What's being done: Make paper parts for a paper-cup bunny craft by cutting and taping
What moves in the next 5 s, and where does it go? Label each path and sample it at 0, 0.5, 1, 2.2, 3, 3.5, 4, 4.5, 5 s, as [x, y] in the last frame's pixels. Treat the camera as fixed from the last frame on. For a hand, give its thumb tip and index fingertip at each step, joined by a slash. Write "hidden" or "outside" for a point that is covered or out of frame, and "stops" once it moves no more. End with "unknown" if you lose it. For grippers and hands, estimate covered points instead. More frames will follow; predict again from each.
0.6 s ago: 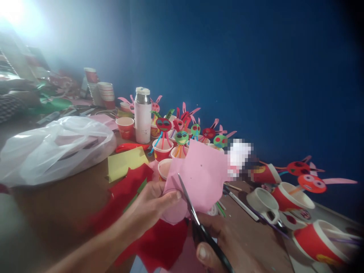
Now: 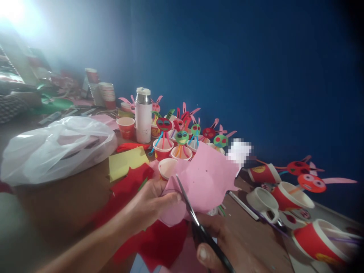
black-handled scissors: [198, 226] [199, 223] [197, 225] [196, 226] [197, 229] [203, 217] [198, 223] stops
pink paper sheet: [199, 184] [196, 182] [200, 185] [200, 188] [200, 194] [199, 188] [190, 184] [204, 194] [198, 194]
left hand: [186, 195]/[175, 212] [185, 195]/[183, 208] [183, 195]/[175, 211] [180, 198]/[170, 210] [182, 201]/[171, 211] [179, 188]/[185, 183] [183, 186]/[179, 201] [183, 190]/[180, 200] [181, 192]/[182, 200]
right hand: [204, 271]/[181, 235] [205, 269]/[184, 238] [196, 271]/[185, 239] [198, 262]/[196, 250] [196, 265]/[198, 256] [202, 235]/[191, 238] [197, 255]/[192, 248] [196, 251]/[193, 246] [194, 254]/[192, 245]

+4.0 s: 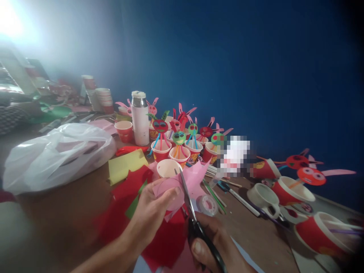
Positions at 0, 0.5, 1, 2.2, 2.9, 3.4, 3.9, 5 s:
black-handled scissors: [195, 221] [196, 221] [195, 222] [195, 224] [195, 225] [194, 226] [193, 228] [192, 229]
pink paper sheet: [187, 184] [201, 193] [195, 193] [195, 201] [193, 204] [192, 207] hidden [185, 212]
left hand: [180, 187]/[176, 201] [180, 190]/[177, 200] [178, 192]/[179, 200] [181, 197]/[184, 201] [180, 201]/[183, 205] [177, 203]/[175, 210] unknown
right hand: [193, 253]/[191, 247] [193, 250]/[191, 245] [191, 252]/[191, 245] [193, 252]/[189, 247] [191, 256]/[189, 248] [190, 255]/[190, 250] [190, 252]/[188, 251] [190, 262]/[192, 254]

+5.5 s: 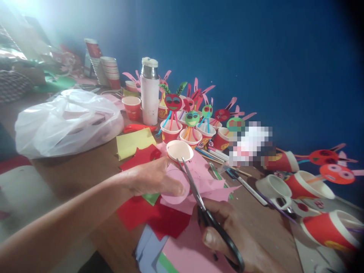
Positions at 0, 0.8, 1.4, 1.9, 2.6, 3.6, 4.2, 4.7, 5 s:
black-handled scissors: [204, 210] [210, 207] [208, 208] [208, 206] [238, 193] [245, 183] [213, 189] [211, 190] [210, 191]
pink paper circle: hidden hidden hidden hidden [185, 195] [210, 187] [191, 167] stops
left hand: [185, 194]/[193, 189] [196, 176]/[192, 188] [192, 178]/[182, 185] [192, 179]/[184, 186] [201, 198]/[194, 204] [224, 183]/[214, 194] [199, 161]/[197, 170] [199, 164]/[199, 173] unknown
right hand: [203, 238]/[197, 229] [212, 236]/[203, 228] [209, 237]/[198, 225] [209, 232]/[198, 223] [228, 214]/[216, 194] [224, 186]/[227, 176] [206, 202]/[201, 190] [207, 205]/[198, 191] [205, 204]/[198, 192]

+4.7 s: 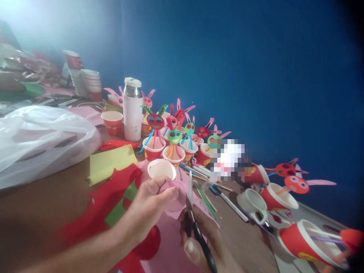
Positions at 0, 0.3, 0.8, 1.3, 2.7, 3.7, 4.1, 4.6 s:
right hand: [187, 243]/[180, 221] [185, 240]/[180, 222] [185, 246]/[181, 227] [186, 243]/[185, 229] [185, 246]/[183, 236] stops

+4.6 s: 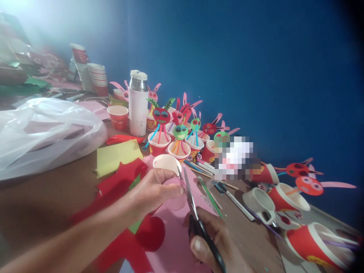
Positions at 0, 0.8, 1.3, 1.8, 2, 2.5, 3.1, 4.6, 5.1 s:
right hand: [192, 241]/[189, 232] [188, 246]/[189, 235] [190, 247]/[189, 232] [191, 239]/[190, 234] [191, 239]/[189, 235] [189, 238]/[188, 234] [188, 247]/[186, 234] [189, 251]/[188, 236] [187, 251]/[188, 236]

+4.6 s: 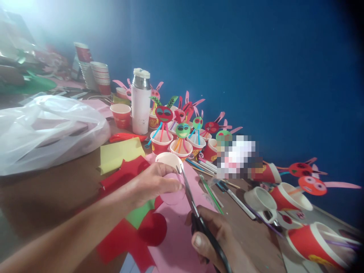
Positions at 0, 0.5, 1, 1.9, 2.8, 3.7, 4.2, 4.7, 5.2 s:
left hand: [182, 187]/[185, 191] [182, 187]/[184, 192] [189, 180]/[181, 189] [185, 185]/[178, 189] [183, 188]/[186, 191] [185, 187]/[187, 190] [186, 186]/[186, 190] [186, 186]/[185, 191] [183, 188]/[186, 191]
right hand: [191, 245]/[190, 232] [189, 245]/[190, 232] [195, 235]/[190, 226] [192, 233]/[192, 230] [191, 238]/[193, 233] [191, 238]/[191, 233] [191, 233]/[189, 230] [191, 238]/[190, 230] [190, 239]/[191, 231]

